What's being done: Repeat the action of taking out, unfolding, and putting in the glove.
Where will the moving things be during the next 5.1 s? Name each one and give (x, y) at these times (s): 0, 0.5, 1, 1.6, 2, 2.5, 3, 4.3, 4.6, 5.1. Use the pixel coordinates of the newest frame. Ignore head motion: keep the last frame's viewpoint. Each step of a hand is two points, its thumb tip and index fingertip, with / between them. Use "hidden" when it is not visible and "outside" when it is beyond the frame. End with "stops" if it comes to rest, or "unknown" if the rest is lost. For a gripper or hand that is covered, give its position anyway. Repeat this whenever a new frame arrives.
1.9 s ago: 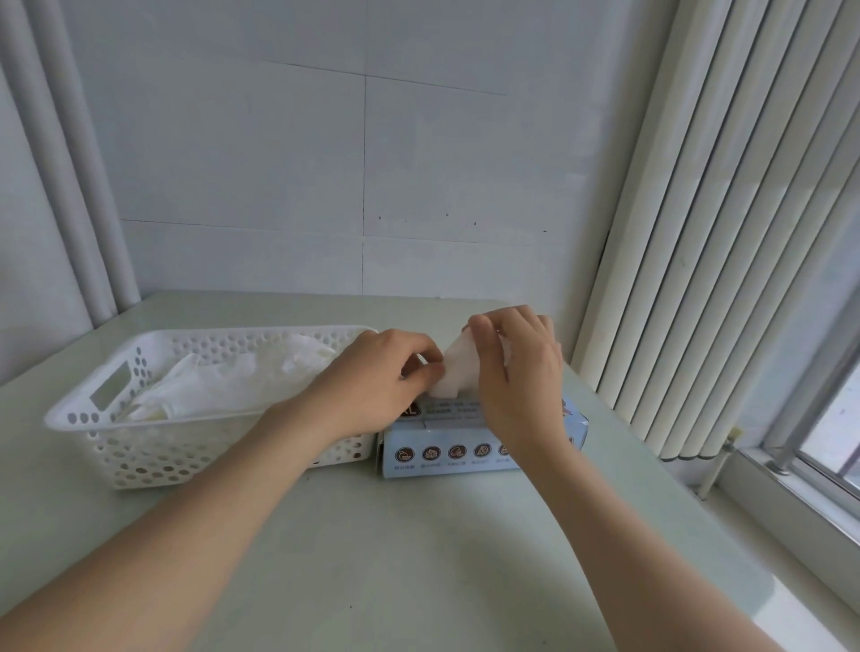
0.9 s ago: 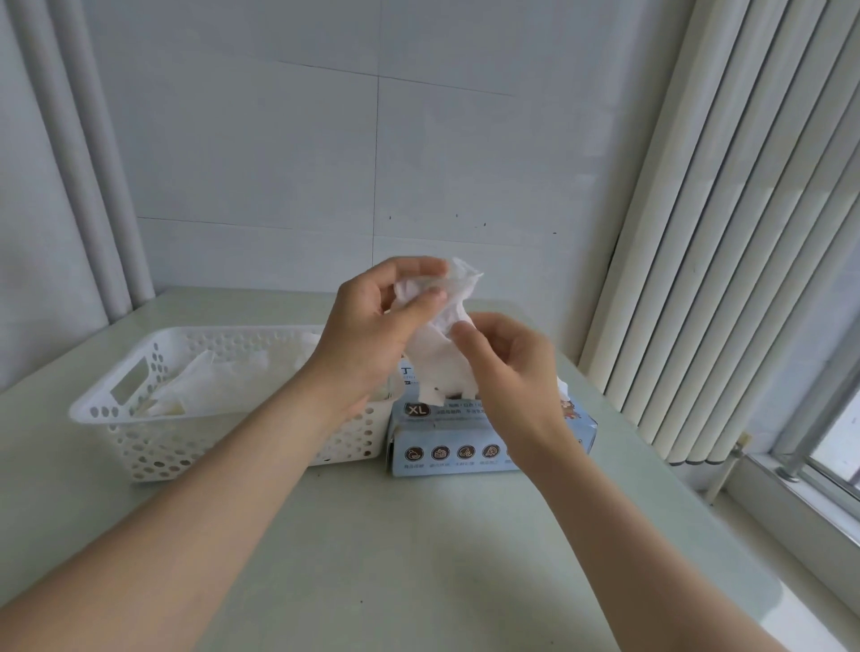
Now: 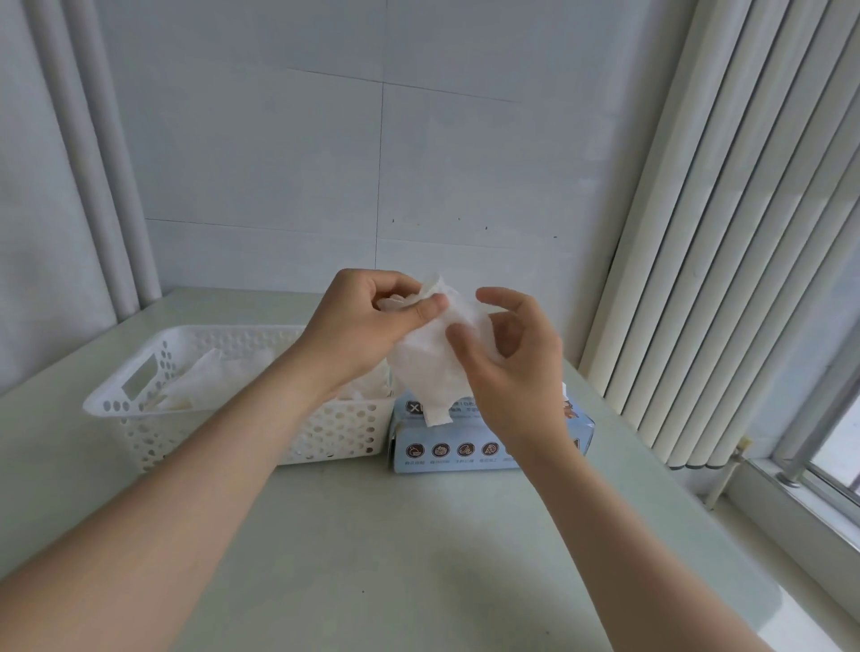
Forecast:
white disposable glove: (433, 350) (426, 326) (334, 325) (265, 362) (282, 363) (299, 364) (197, 377) hidden hidden hidden
white disposable glove: hidden hidden (515, 383) (515, 383) (515, 383) (515, 383) (515, 383) (453, 364) (466, 357) (501, 349)
left hand: (447, 294)/(434, 300) (411, 250)/(393, 280) (318, 257)/(303, 290) (203, 333)/(182, 327) (268, 378)/(259, 351) (287, 389)/(274, 375) (349, 326)/(369, 337) (443, 343)/(445, 338) (435, 365)/(450, 360) (405, 386)/(434, 398)
right hand: (459, 327)/(480, 300) (471, 305)/(477, 312) (368, 285)/(375, 281) (346, 322)/(340, 319) (320, 354)/(328, 365) (356, 350)/(357, 355) (420, 339)/(406, 320) (476, 334)/(467, 335) (511, 322)/(497, 319) (567, 304)/(546, 301)

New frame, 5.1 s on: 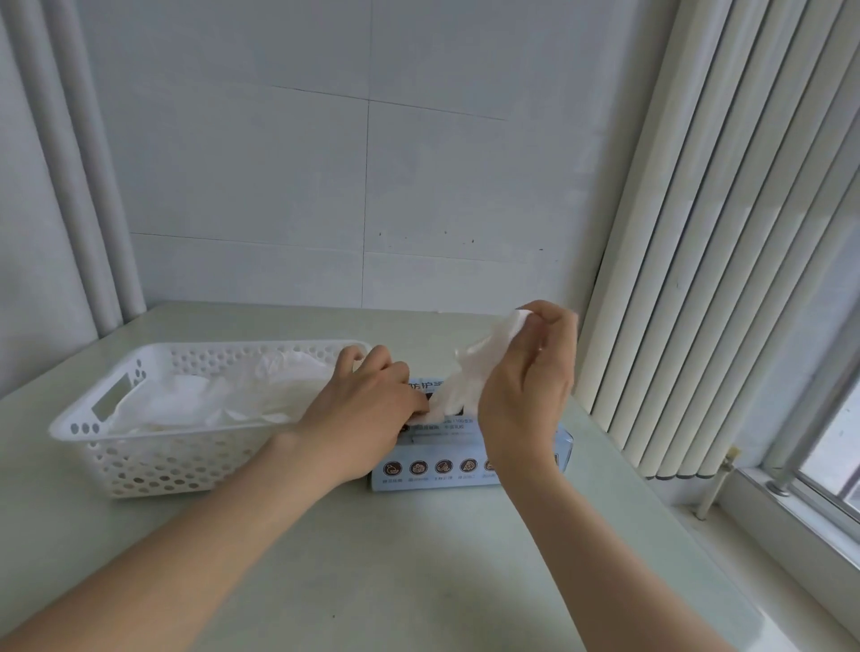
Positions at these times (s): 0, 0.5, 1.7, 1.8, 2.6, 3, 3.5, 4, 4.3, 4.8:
white disposable glove: (478, 366) (453, 372) (433, 388) (429, 386) (409, 366) (343, 340) (267, 383) (265, 384) (268, 387) (208, 395)
left hand: (384, 403)/(413, 415) (426, 328)/(447, 388) (435, 336)/(446, 323) (444, 334)/(450, 325) (351, 267)/(353, 288) (275, 252)/(275, 273) (163, 344)/(181, 322) (258, 387)/(257, 374) (273, 396)/(266, 384) (373, 359)/(393, 363)
right hand: (540, 322)/(519, 320) (498, 321)/(481, 319) (451, 339)/(437, 346) (444, 333)/(436, 338) (445, 325)/(444, 335) (382, 293)/(397, 303) (300, 341)/(316, 313) (268, 401)/(268, 385) (278, 394)/(284, 385) (442, 378)/(405, 351)

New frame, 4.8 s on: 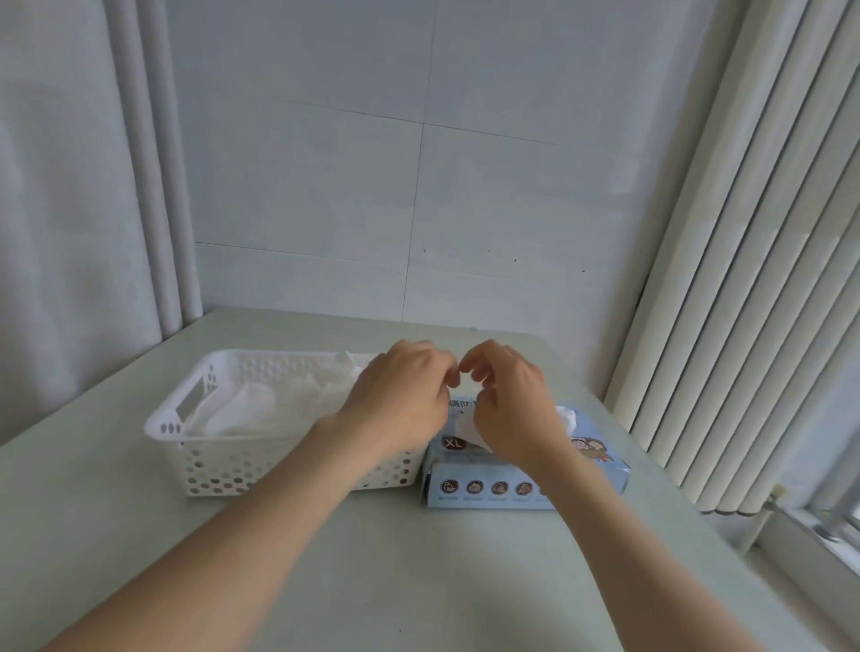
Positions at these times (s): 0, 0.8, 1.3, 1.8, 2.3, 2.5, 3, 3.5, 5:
white disposable glove: (469, 426) (546, 394) (546, 392) (544, 392) (505, 397) (513, 413) (523, 438) (500, 438) (316, 389)
left hand: (435, 377)/(452, 382) (508, 381)/(500, 378) (486, 347)/(490, 354) (483, 371)/(521, 355) (469, 355)/(457, 317) (464, 380)/(491, 342) (513, 367)/(518, 394) (488, 332)/(478, 362) (279, 378)/(244, 354)
right hand: (500, 400)/(464, 371) (522, 375)/(531, 372) (521, 391)/(522, 375) (528, 385)/(531, 370) (514, 400)/(509, 364) (522, 398)/(508, 392) (516, 387)/(523, 366) (504, 368)/(481, 365) (369, 373)/(378, 331)

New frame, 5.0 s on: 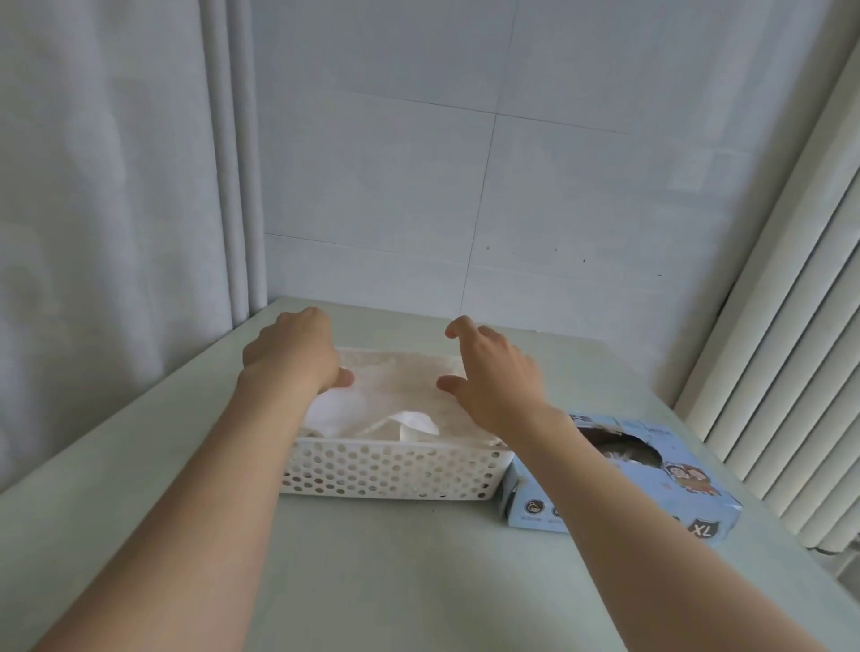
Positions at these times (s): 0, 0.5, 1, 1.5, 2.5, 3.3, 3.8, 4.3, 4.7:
white disposable glove: (396, 393) (409, 400) (419, 403) (353, 411) hidden hidden hidden hidden hidden
white disposable glove: hidden hidden hidden hidden hidden (580, 414) (574, 415) (572, 407) (548, 398)
left hand: (352, 376)/(318, 349) (379, 429)/(398, 396) (371, 398)/(395, 396) (487, 377)/(522, 380) (602, 490)/(563, 448) (590, 430)/(573, 389) (572, 409)/(561, 420) (537, 363)/(541, 380) (506, 342)/(509, 359)
right hand: (443, 376)/(453, 332) (400, 406)/(412, 377) (421, 419)/(417, 383) (558, 380)/(542, 374) (628, 428)/(602, 419) (590, 411)/(594, 392) (587, 431)/(577, 422) (587, 443)/(594, 445) (579, 437)/(604, 464)

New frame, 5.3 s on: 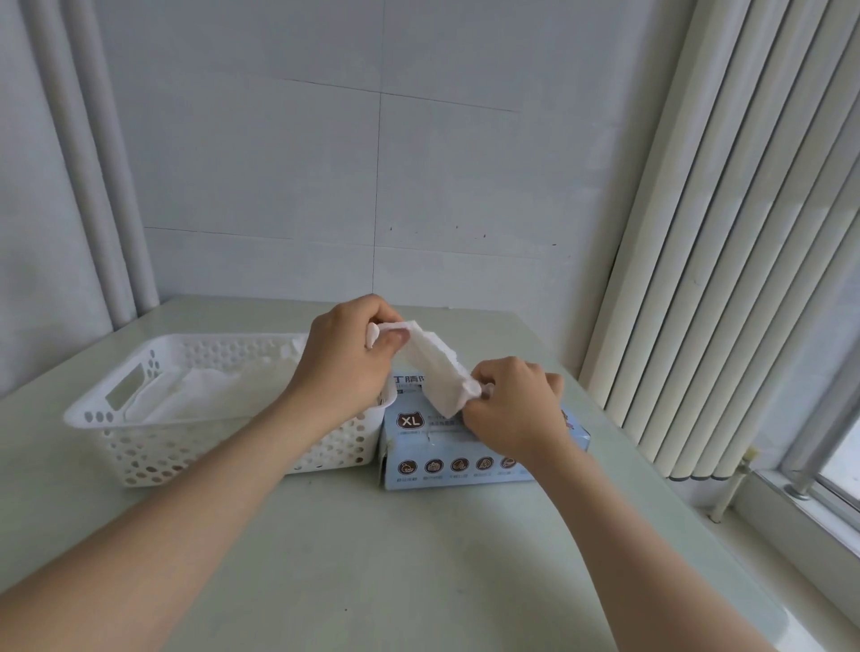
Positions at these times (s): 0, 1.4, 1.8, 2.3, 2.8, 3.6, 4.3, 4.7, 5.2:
white disposable glove: (438, 367) (441, 361) (401, 380) (372, 345) (299, 352) (267, 376) (180, 384) hidden hidden
white disposable glove: hidden hidden hidden hidden (359, 406) (383, 398) (383, 398) (425, 409) (426, 372)
left hand: (398, 326)/(397, 330) (420, 325)/(425, 336) (421, 326)/(427, 325) (353, 256)/(360, 270) (238, 304)/(241, 292) (256, 399)/(258, 377) (362, 333)/(371, 338) (409, 370)/(418, 380) (414, 322)/(413, 339)
right hand: (479, 396)/(484, 407) (494, 326)/(493, 324) (440, 342)/(438, 280) (389, 328)/(416, 337) (362, 320)/(373, 310) (301, 376)/(314, 371) (419, 348)/(388, 346) (437, 379)/(428, 383) (445, 345)/(454, 313)

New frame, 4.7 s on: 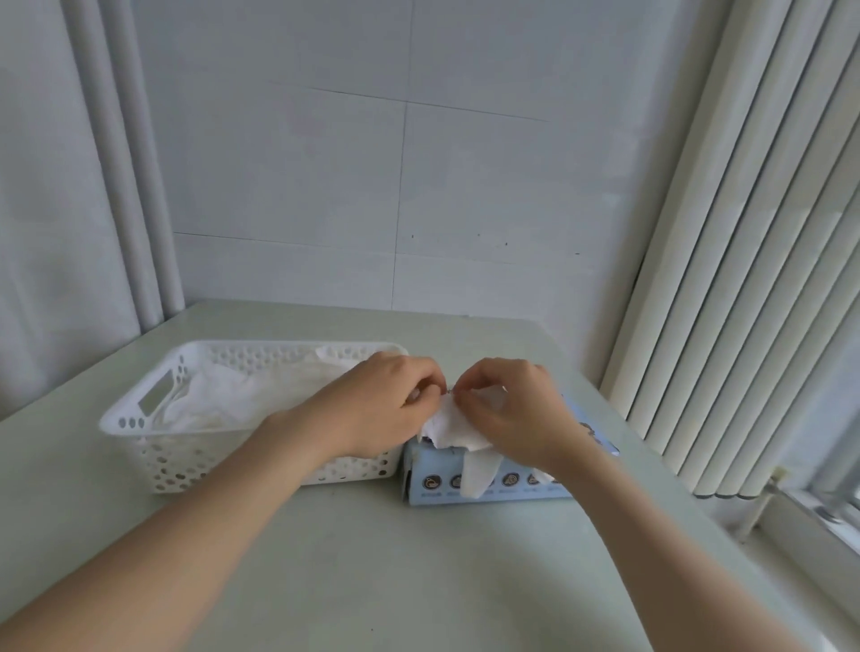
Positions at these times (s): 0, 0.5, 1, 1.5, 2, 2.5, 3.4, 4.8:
white disposable glove: (464, 430) (471, 395) (443, 373) (454, 370) (444, 356) (399, 343) (271, 360) (272, 390)
left hand: (436, 383)/(444, 392) (443, 334)/(441, 351) (422, 311)/(381, 346) (439, 320)/(442, 332) (413, 262)/(408, 305) (380, 254)/(369, 296) (288, 296)/(236, 328) (289, 432)/(307, 382)
right hand: (463, 392)/(455, 396) (475, 358)/(483, 326) (487, 364)/(473, 352) (512, 327)/(491, 320) (496, 316)/(478, 330) (445, 299)/(437, 301) (348, 309)/(370, 296) (300, 408)/(308, 393)

